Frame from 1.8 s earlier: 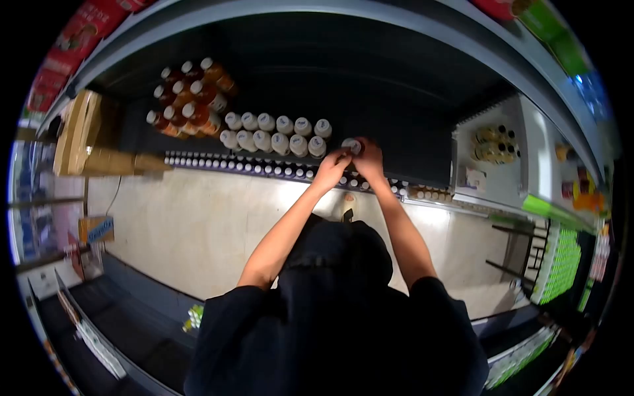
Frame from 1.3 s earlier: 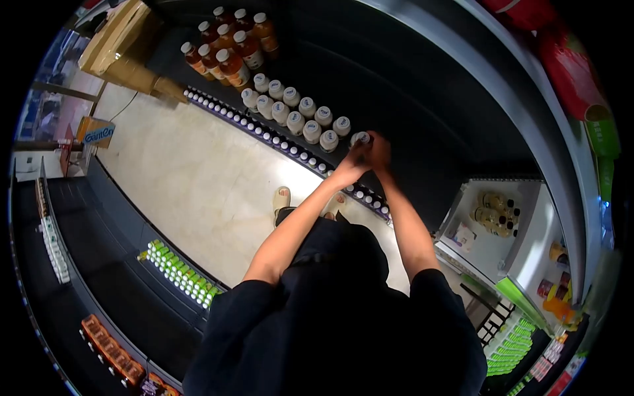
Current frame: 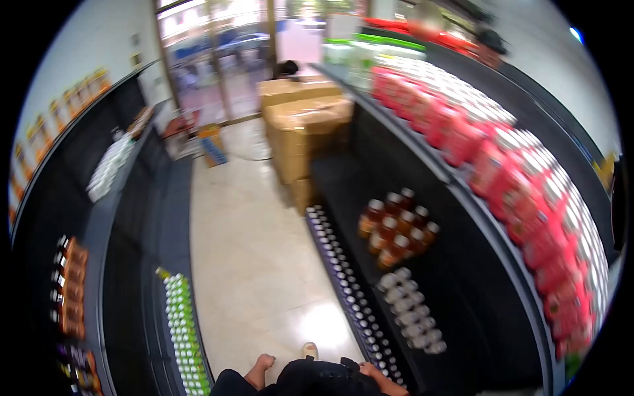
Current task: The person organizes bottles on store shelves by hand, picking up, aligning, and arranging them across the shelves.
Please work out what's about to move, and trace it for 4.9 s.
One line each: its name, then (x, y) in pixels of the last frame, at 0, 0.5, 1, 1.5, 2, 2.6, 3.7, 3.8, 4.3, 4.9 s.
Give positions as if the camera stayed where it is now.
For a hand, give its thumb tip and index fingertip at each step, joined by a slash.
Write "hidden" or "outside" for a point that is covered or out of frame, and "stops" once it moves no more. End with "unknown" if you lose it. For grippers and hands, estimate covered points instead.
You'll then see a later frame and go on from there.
white bottle with teal label: hidden hidden hidden (119, 160) (119, 160) (119, 160) (172, 216) (177, 223) (186, 278) (212, 339)
left hand: (275, 356)/(273, 363) (270, 366)/(268, 369) (232, 301)/(235, 305) (200, 256)/(202, 258) (142, 168)/(141, 168) (121, 150)/(113, 154) (166, 197)/(167, 211) (170, 206)/(174, 218) (218, 253)/(232, 258) (244, 282)/(248, 280)
right hand: (354, 368)/(356, 368) (306, 300)/(308, 301) (265, 233)/(267, 236) (232, 217)/(233, 222) (185, 170)/(186, 171) (124, 153)/(122, 151) (162, 195)/(161, 207) (167, 200)/(165, 211) (180, 267)/(176, 274) (193, 322)/(187, 327)

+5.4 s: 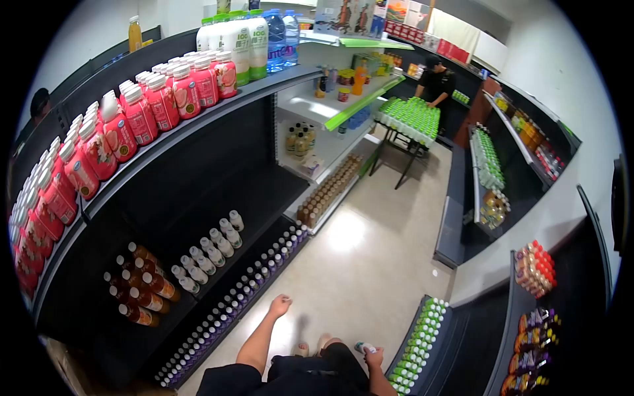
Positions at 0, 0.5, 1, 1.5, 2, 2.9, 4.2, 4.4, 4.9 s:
white bottle with teal label: (366, 348) (349, 267) (289, 218) (246, 228) (245, 235) (242, 236) hidden hidden hidden
left hand: (292, 300)/(289, 298) (267, 304)/(266, 308) (291, 230)/(292, 230) (255, 226)/(257, 224) (250, 230)/(255, 231) (271, 287)/(264, 295) outside outside outside
right hand: (364, 348)/(374, 349) (349, 258)/(357, 257) (288, 207)/(290, 200) (242, 217)/(243, 210) (241, 224)/(239, 214) (315, 246)/(316, 243) (285, 377)/(286, 376) (270, 383)/(272, 383) outside

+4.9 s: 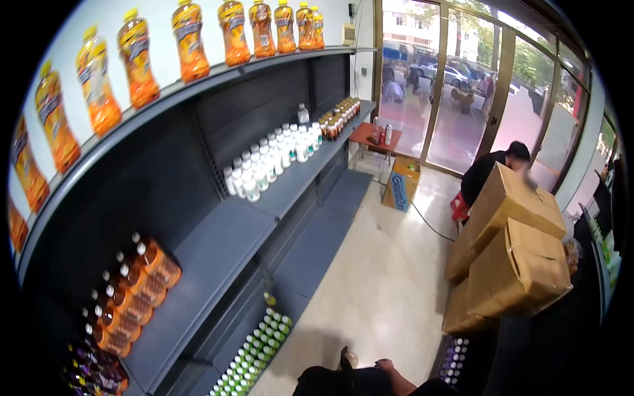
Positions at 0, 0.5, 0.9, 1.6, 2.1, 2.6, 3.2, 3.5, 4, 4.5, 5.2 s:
white bottle with teal label: hidden (301, 152) (301, 152) (301, 154) (315, 157) (334, 189) (404, 262) (422, 381) outside hidden hidden
left hand: (293, 387)/(291, 388) (319, 275)/(318, 275) (318, 164)/(317, 159) (311, 146)/(299, 143) (325, 150)/(316, 142) (343, 184)/(335, 178) (409, 263)/(415, 244) (424, 382)/(443, 370) outside unknown
right hand: (374, 361)/(374, 361) (358, 289)/(357, 290) (345, 209)/(344, 207) (314, 146)/(312, 139) (311, 182)/(308, 179) (349, 180)/(353, 171) (404, 263)/(423, 253) (422, 381)/(444, 380) outside unknown

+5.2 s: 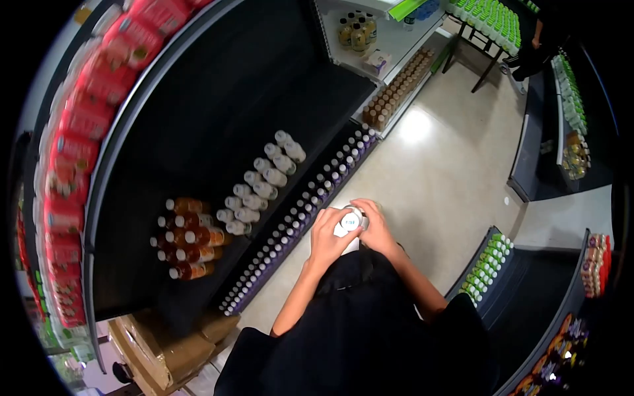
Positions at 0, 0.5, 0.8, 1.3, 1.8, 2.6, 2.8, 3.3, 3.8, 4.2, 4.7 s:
white bottle with teal label: (350, 223) (337, 146) (317, 128) (300, 128) (297, 129) (299, 128) (298, 129) (297, 128) (297, 128) (297, 128) hidden
left hand: (359, 229)/(350, 213) (345, 139)/(335, 130) (324, 120)/(316, 112) (303, 120)/(301, 111) (299, 120)/(299, 111) (301, 121)/(299, 113) (300, 121)/(299, 114) (345, 121)/(343, 110) (357, 227)/(354, 229) (318, 269)/(316, 269) outside
right hand: (354, 227)/(354, 202) (345, 164)/(350, 154) (326, 144)/(329, 130) (315, 135)/(312, 122) (303, 137)/(305, 128) (340, 159)/(340, 156) (366, 174)/(365, 173) (392, 216)/(394, 216) (415, 207)/(415, 207) (381, 197)/(379, 195) (325, 308)/(324, 305)

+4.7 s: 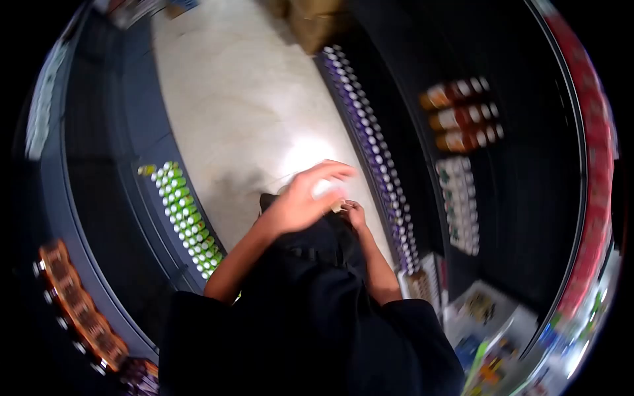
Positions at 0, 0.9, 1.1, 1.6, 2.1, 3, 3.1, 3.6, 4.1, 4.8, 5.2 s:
white bottle with teal label: hidden hidden hidden hidden hidden hidden hidden hidden hidden (109, 9) outside
right hand: (344, 204)/(343, 201) (287, 82)/(287, 83) unknown

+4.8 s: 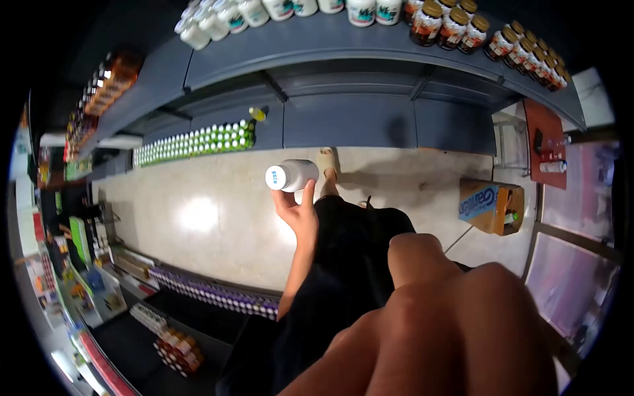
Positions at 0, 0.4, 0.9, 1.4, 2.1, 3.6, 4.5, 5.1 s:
white bottle with teal label: (291, 176) (251, 231) (163, 278) (153, 288) (116, 266) (117, 298) (126, 308) (127, 308)
left hand: (309, 180)/(285, 170) (268, 234)/(247, 228) (167, 277)/(159, 279) (153, 285)/(150, 290) (116, 262)/(114, 268) (116, 297)/(116, 299) (125, 306)/(127, 311) (127, 307)/(127, 311)
right hand: outside outside (98, 346)/(99, 344) (85, 322)/(87, 322) (116, 261)/(113, 259) (123, 292)/(123, 293) (126, 302)/(130, 304) (127, 300)/(130, 301)

